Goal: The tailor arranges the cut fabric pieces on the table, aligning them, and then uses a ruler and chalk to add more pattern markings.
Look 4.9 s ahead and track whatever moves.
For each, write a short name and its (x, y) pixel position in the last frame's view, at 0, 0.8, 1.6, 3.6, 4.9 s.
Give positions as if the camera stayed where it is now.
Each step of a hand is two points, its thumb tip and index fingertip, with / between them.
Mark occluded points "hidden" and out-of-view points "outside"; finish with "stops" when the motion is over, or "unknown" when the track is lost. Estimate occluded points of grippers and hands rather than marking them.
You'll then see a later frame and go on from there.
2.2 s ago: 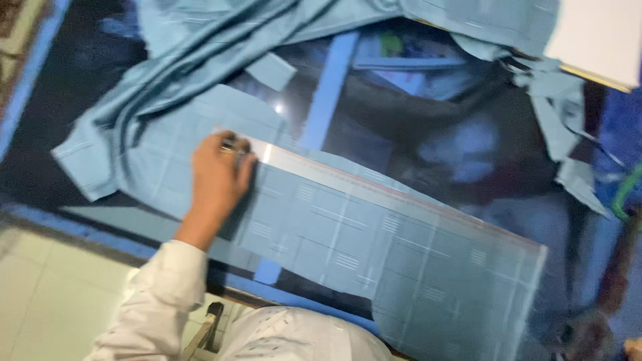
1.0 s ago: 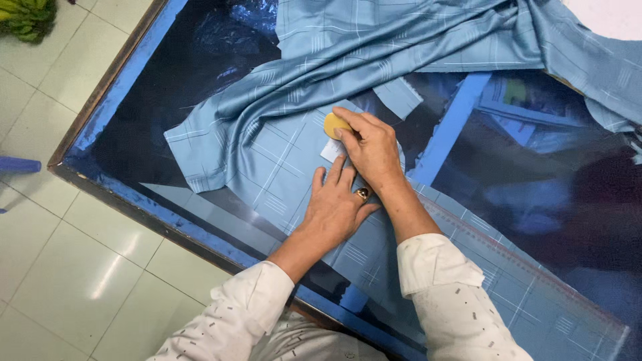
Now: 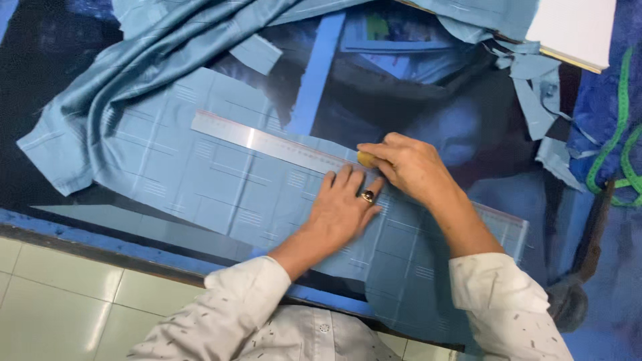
long clear ruler: (346, 168) (346, 168) (346, 168) hidden outside
yellow tailor's chalk: (366, 157) (479, 193) (574, 292) hidden outside
large blue patterned fabric: (261, 191) (261, 191) (261, 191) (335, 219) (362, 272)
left hand: (381, 214)/(382, 184) (401, 214)/(387, 187) (352, 197)/(369, 181) (458, 254)/(422, 221) (519, 314)/(501, 303)
right hand: (373, 167)/(362, 158) (476, 196)/(462, 190) (563, 299)/(569, 293) (567, 282)/(592, 270) unknown

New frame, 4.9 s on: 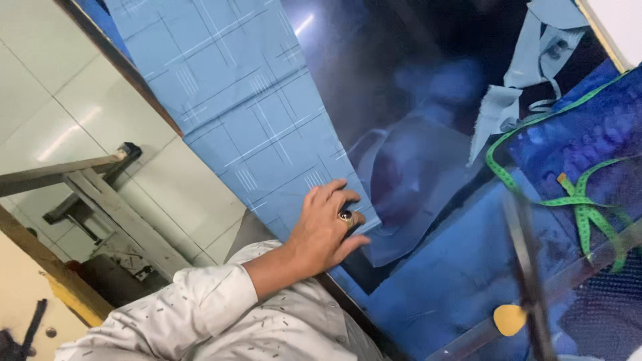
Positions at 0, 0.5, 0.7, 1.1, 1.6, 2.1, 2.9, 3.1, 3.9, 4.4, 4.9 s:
large tailor's shears: hidden (420, 279) (412, 268) (414, 277) (411, 269) (401, 250) (382, 215) (372, 197) (350, 164) (333, 141) (337, 143)
large blue patterned fabric: (221, 65) (223, 61) (223, 61) (225, 67) (223, 68) (218, 63) (211, 53) (207, 48) (191, 33) (156, 5) outside
left hand: (368, 241)/(360, 225) (364, 235)/(362, 231) (366, 236)/(363, 231) (367, 235)/(364, 233) (364, 235)/(362, 236) (365, 237)/(363, 235) (357, 240)/(359, 239) (354, 239)/(355, 240) (335, 252)/(338, 247) (205, 115)/(206, 106) (294, 126)/(280, 86)

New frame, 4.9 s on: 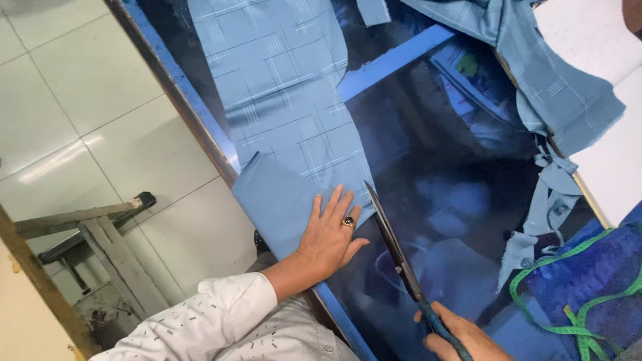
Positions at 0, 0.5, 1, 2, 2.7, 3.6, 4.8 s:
large tailor's shears: (403, 268) (391, 235) (386, 218) (367, 178) (369, 171) (358, 137) (348, 99)
large blue patterned fabric: (286, 110) (288, 105) (288, 104) (279, 103) (284, 101) (284, 83) (282, 87)
left hand: (365, 245)/(360, 212) (360, 228)/(367, 218) (360, 225)/(366, 216) (356, 226)/(365, 218) (344, 162)/(335, 147) (333, 133)/(333, 137) (335, 137)/(333, 140)
right hand: (427, 340)/(416, 326) (400, 303)/(394, 286) (397, 288)/(391, 275) (386, 247)/(382, 242) (392, 238)/(380, 240) (374, 213)/(378, 208) (375, 177)/(372, 174)

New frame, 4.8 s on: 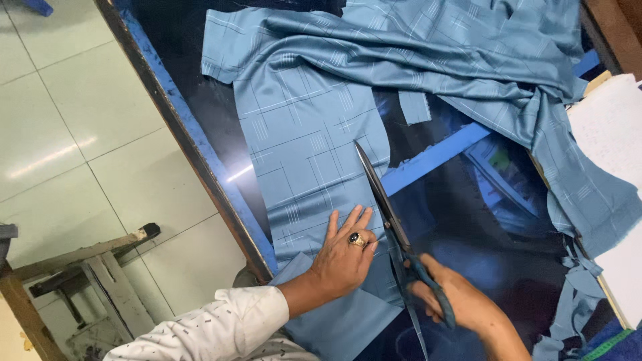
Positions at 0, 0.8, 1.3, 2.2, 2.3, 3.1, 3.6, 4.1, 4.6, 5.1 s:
large tailor's shears: (395, 226) outside outside stops
large blue patterned fabric: (321, 191) (331, 209) (344, 229) (353, 135) (369, 161) (480, 230) (465, 239) (456, 255) (531, 236) outside
left hand: (375, 250)/(372, 251) (303, 313)/(292, 305) outside (349, 115)/(350, 118) (373, 193)/(370, 193) (440, 217)/(425, 209) (396, 248)/(384, 245) (351, 335)/(349, 304) (584, 112)/(569, 117) (575, 145)/outside
right hand: (413, 293)/(408, 284) outside (519, 283)/(521, 272) (344, 285)/(355, 285) (335, 331)/(347, 331) (422, 357)/outside outside outside outside outside

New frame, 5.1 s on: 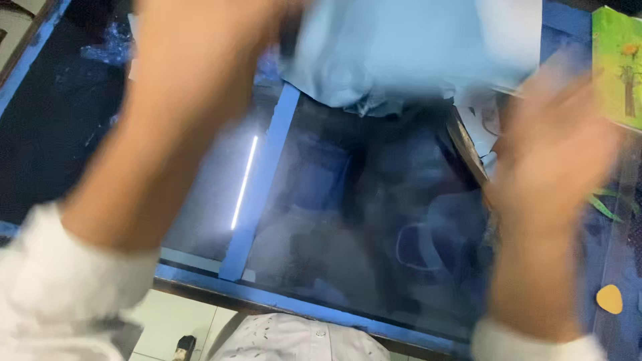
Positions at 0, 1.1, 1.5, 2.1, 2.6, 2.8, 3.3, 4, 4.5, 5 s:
large blue patterned fabric: (386, 55) (332, 165) (334, 163) (334, 155) (334, 163) (326, 159) (332, 142) (318, 169) (338, 152) (331, 148)
left hand: (234, 46)/(279, 20) (337, 144)/(318, 137) (310, 132)/(304, 128) (334, 148)/(338, 113) (336, 175)/(340, 164) (339, 186)/(342, 163) (334, 143)/(329, 112) (287, 199)/(288, 189) (329, 149)/(327, 144) (260, 162)/(250, 152)
right hand: (519, 96)/(543, 62) (382, 178)/(396, 158) (435, 179)/(440, 158) (374, 174)/(400, 157) (366, 138)/(368, 140) (352, 140)/(355, 145) (458, 94)/(459, 101) (357, 237)/(361, 237) (348, 270)/(368, 283) (360, 269)/(371, 280)

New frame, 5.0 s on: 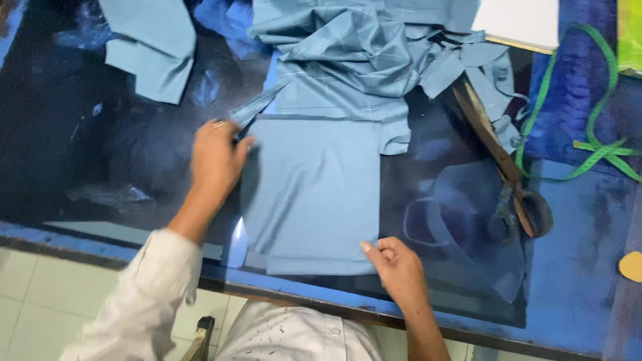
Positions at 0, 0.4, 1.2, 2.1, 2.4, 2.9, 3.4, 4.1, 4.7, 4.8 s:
large blue patterned fabric: (326, 125) (311, 135) (315, 143) (315, 143) (325, 133) (310, 138) (306, 151) (326, 141) (323, 134) (324, 134)
left hand: (252, 146)/(240, 136) (241, 181)/(232, 192) (303, 300)/(306, 282) (314, 153)/(316, 117) (321, 133)/(325, 101) (301, 230)/(311, 185) (302, 276)/(308, 233) (320, 157)/(322, 142) (366, 143)/(362, 143) (365, 142)/(361, 143)
right hand: (364, 251)/(377, 262) (360, 251)/(386, 269) (367, 271)/(375, 277) (364, 116)/(374, 96) (376, 103)/(390, 82) (358, 244)/(361, 245) (347, 290)/(350, 299) (288, 264)/(316, 224) (290, 262)/(320, 223) (290, 261)/(321, 221)

